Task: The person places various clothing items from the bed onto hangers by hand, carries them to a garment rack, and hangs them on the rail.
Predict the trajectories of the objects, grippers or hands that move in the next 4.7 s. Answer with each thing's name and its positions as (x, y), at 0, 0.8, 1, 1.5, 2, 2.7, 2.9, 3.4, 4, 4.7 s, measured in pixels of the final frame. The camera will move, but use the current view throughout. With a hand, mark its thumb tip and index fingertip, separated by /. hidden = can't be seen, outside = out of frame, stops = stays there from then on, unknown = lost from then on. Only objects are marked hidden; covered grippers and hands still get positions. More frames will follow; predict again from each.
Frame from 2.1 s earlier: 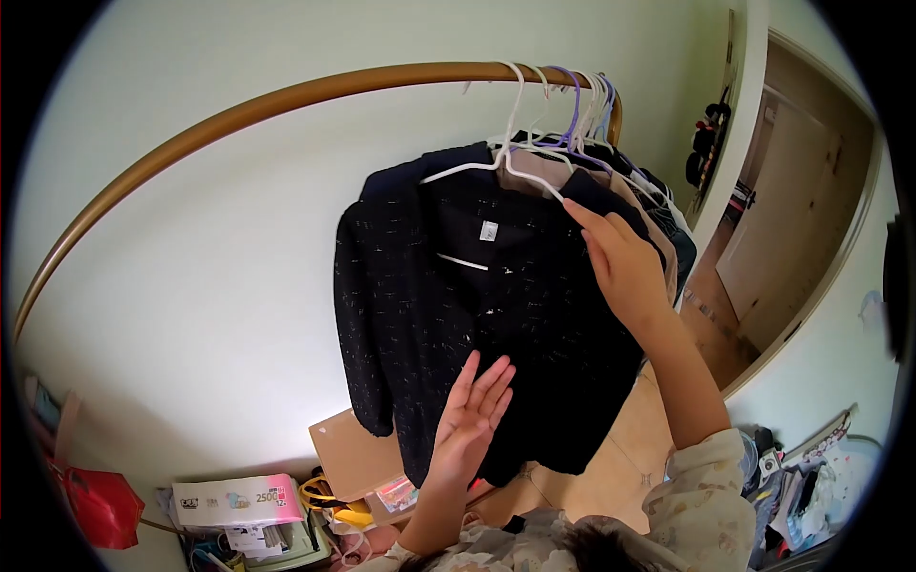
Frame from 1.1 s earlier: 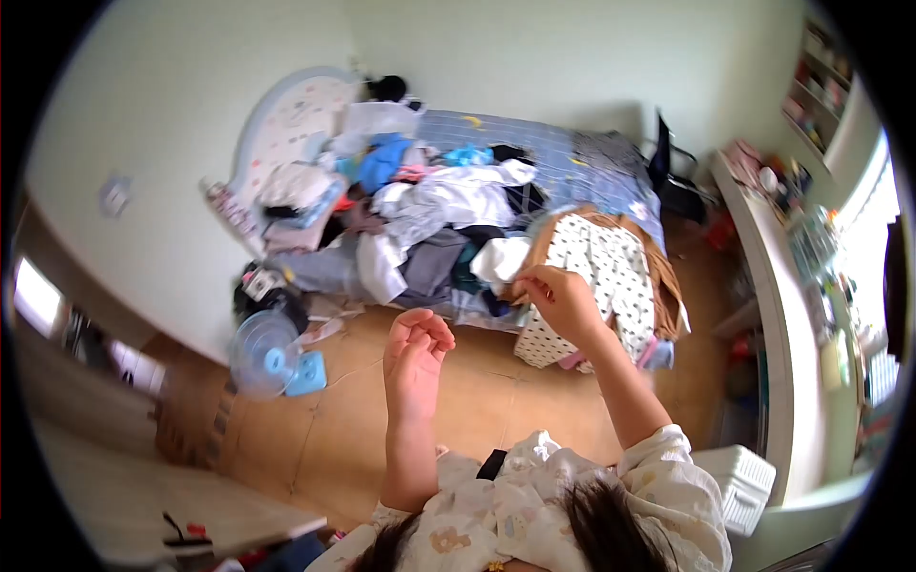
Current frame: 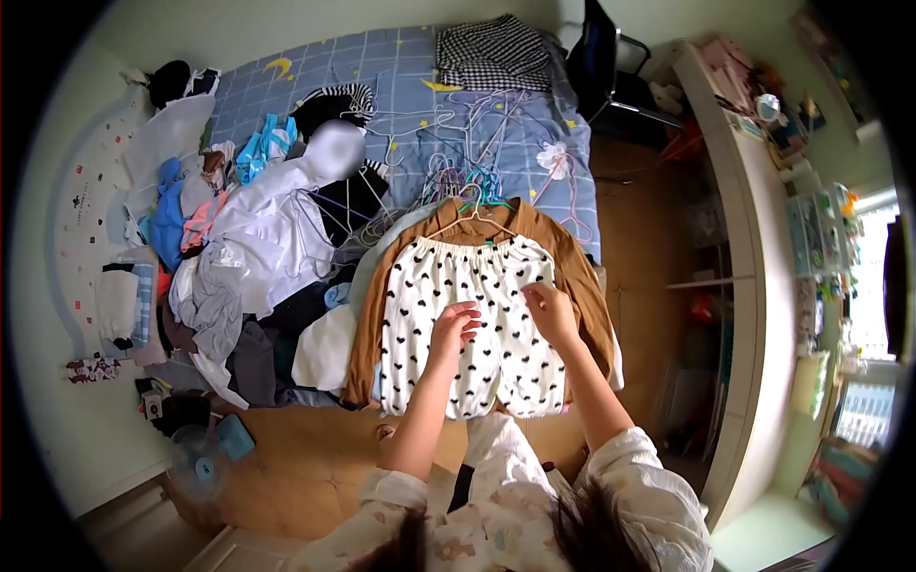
white heart-print pants on white hanger: (475, 322) (463, 321) (463, 327) (460, 327) (455, 327) (454, 335) (437, 347) (391, 466) outside outside
brown shirt on green hanger: (494, 236) (467, 211) (462, 210) (447, 217) (439, 216) (439, 230) (418, 249) (472, 561) outside hidden
light blue collared shirt on purple hanger: (379, 257) (379, 257) (379, 257) (379, 257) (379, 257) (440, 236) (457, 277) (405, 408) outside outside
empty blue hanger: hidden hidden hidden (463, 198) (420, 200) (393, 104) (393, 104) hidden hidden hidden
left hand: (466, 317)/(472, 305) (487, 224)/(484, 222) (492, 227)/(483, 223) (488, 229)/(492, 228) (494, 229)/(499, 230) (485, 246)/(487, 238) (478, 267)/(472, 252) (403, 519)/(387, 479) outside unknown
right hand: (527, 296)/(525, 291) (504, 200)/(503, 198) (501, 213)/(499, 211) (466, 181)/(465, 192) (417, 180)/(415, 183) (501, 204)/(504, 202) (499, 252)/(499, 244) (478, 507)/(477, 493) outside unknown

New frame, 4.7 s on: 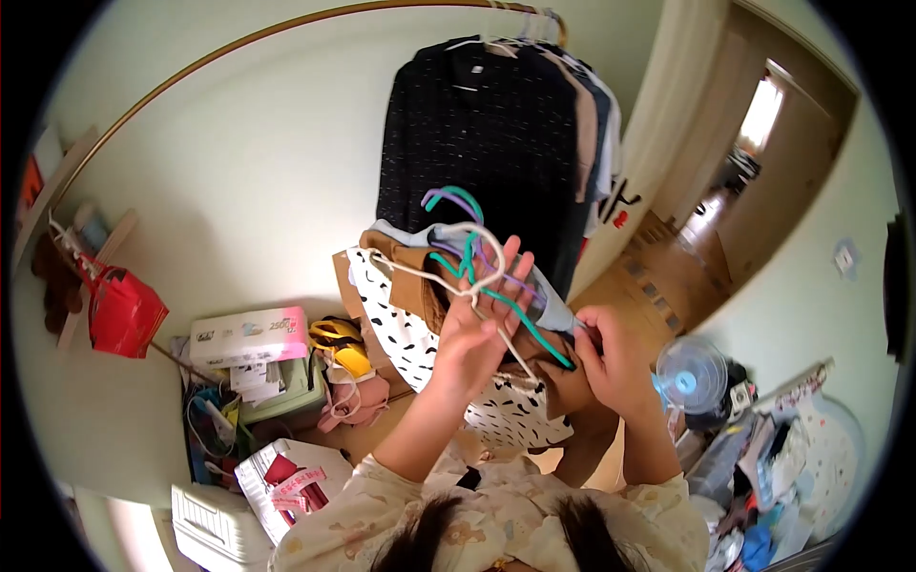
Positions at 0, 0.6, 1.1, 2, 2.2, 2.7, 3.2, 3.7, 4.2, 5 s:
white heart-print pants on white hanger: (415, 343) (368, 267) (368, 247) (381, 243) (379, 243) (374, 246) (373, 250) (452, 149) (455, 146) (522, 342)
brown shirt on green hanger: (429, 293) (379, 212) (452, 215) (475, 210) (465, 159) (473, 148) (542, 240) stops
light blue collared shirt on purple hanger: (522, 286) (439, 107) (456, 116) (482, 41) (482, 41) (482, 41) (482, 41) hidden hidden hidden
left hand: (495, 318)/(497, 240) (401, 150)/(415, 122) (383, 141)/(398, 124) (393, 128)/(411, 106) (394, 133)/(412, 110) (391, 142)/(407, 122) (385, 137)/(400, 116) (405, 147)/(427, 129) (409, 164)/(430, 151) outside
right hand: (579, 331)/(583, 320) (531, 86)/(521, 69) (538, 65)/(532, 57) (484, 151)/(472, 131) (515, 93)/(499, 69) (538, 73)/(527, 58) (437, 194)/(432, 169) (510, 77)/(500, 59) (516, 85)/(515, 59) outside

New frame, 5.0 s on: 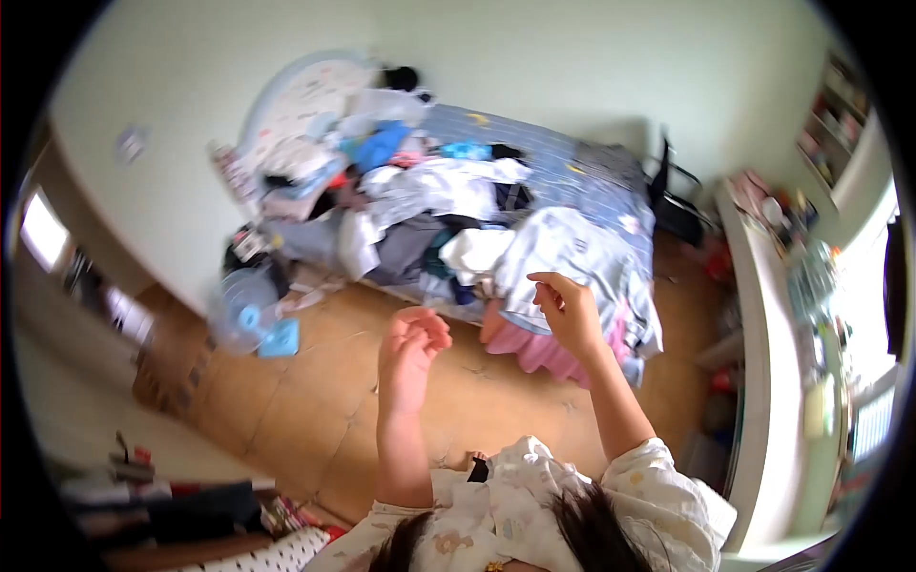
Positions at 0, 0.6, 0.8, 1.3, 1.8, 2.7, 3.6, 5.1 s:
gray letter B sweatshirt on hanger: (572, 265) (572, 265) (572, 265) (572, 265) (570, 276) (546, 244) (336, 464) outside
pink dress on pink hanger: (544, 350) (544, 350) (544, 350) (544, 350) (544, 350) (540, 244) (384, 400) outside
blue blazer on blue hanger: hidden hidden hidden hidden hidden (570, 203) (344, 460) outside
left hand: (415, 334)/(422, 313) (570, 205)/(575, 204) (583, 200)/(587, 201) (593, 217)/(594, 219) (590, 232)/(591, 233) (598, 217)/(594, 214) (390, 440)/(377, 439) unknown
right hand: (540, 290)/(531, 281) (644, 246)/(641, 242) (642, 236)/(639, 233) (616, 234)/(616, 231) (602, 227)/(603, 224) (600, 220)/(597, 212) (419, 430)/(387, 441) unknown

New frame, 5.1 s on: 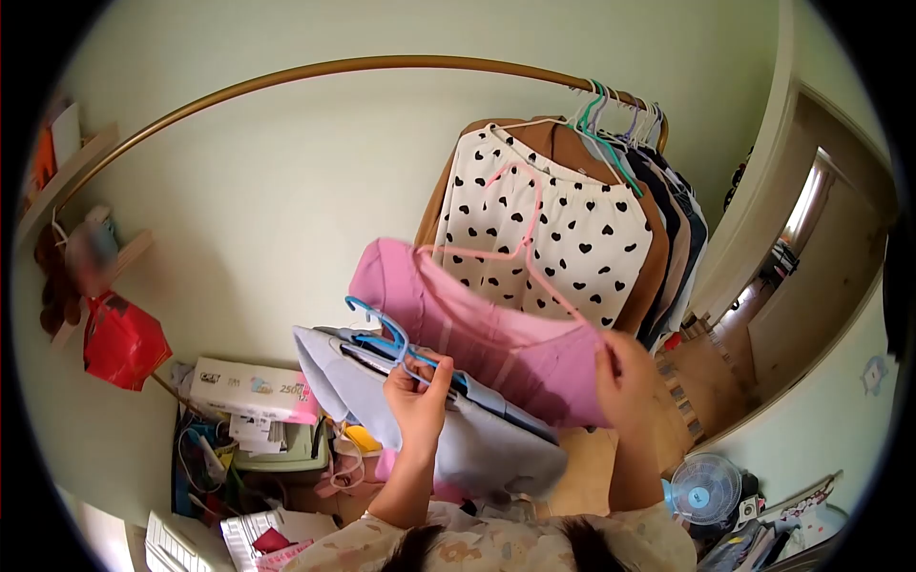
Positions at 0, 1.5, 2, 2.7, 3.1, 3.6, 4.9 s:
gray letter B sweatshirt on hanger: (429, 422) (471, 311) (467, 312) (461, 315) (462, 319) (463, 317) (533, 258)
pink dress on pink hanger: (494, 350) (657, 252) stops
blue blazer on blue hanger: (465, 393) (483, 262) (515, 213) (505, 203) (526, 225) (532, 218) (532, 218)
left hand: (448, 358)/(437, 373) (462, 262)/(458, 246) (459, 262)/(458, 248) (459, 266)/(460, 255) (463, 269)/(465, 259) (462, 267)/(450, 241) (575, 427)/(590, 404)
right hand: (604, 348)/(605, 334) (554, 254)/(550, 238) (622, 178)/(617, 158) (623, 173)/(616, 147) (626, 185)/(622, 162) (524, 327)/(500, 293) (689, 438)/(697, 421)

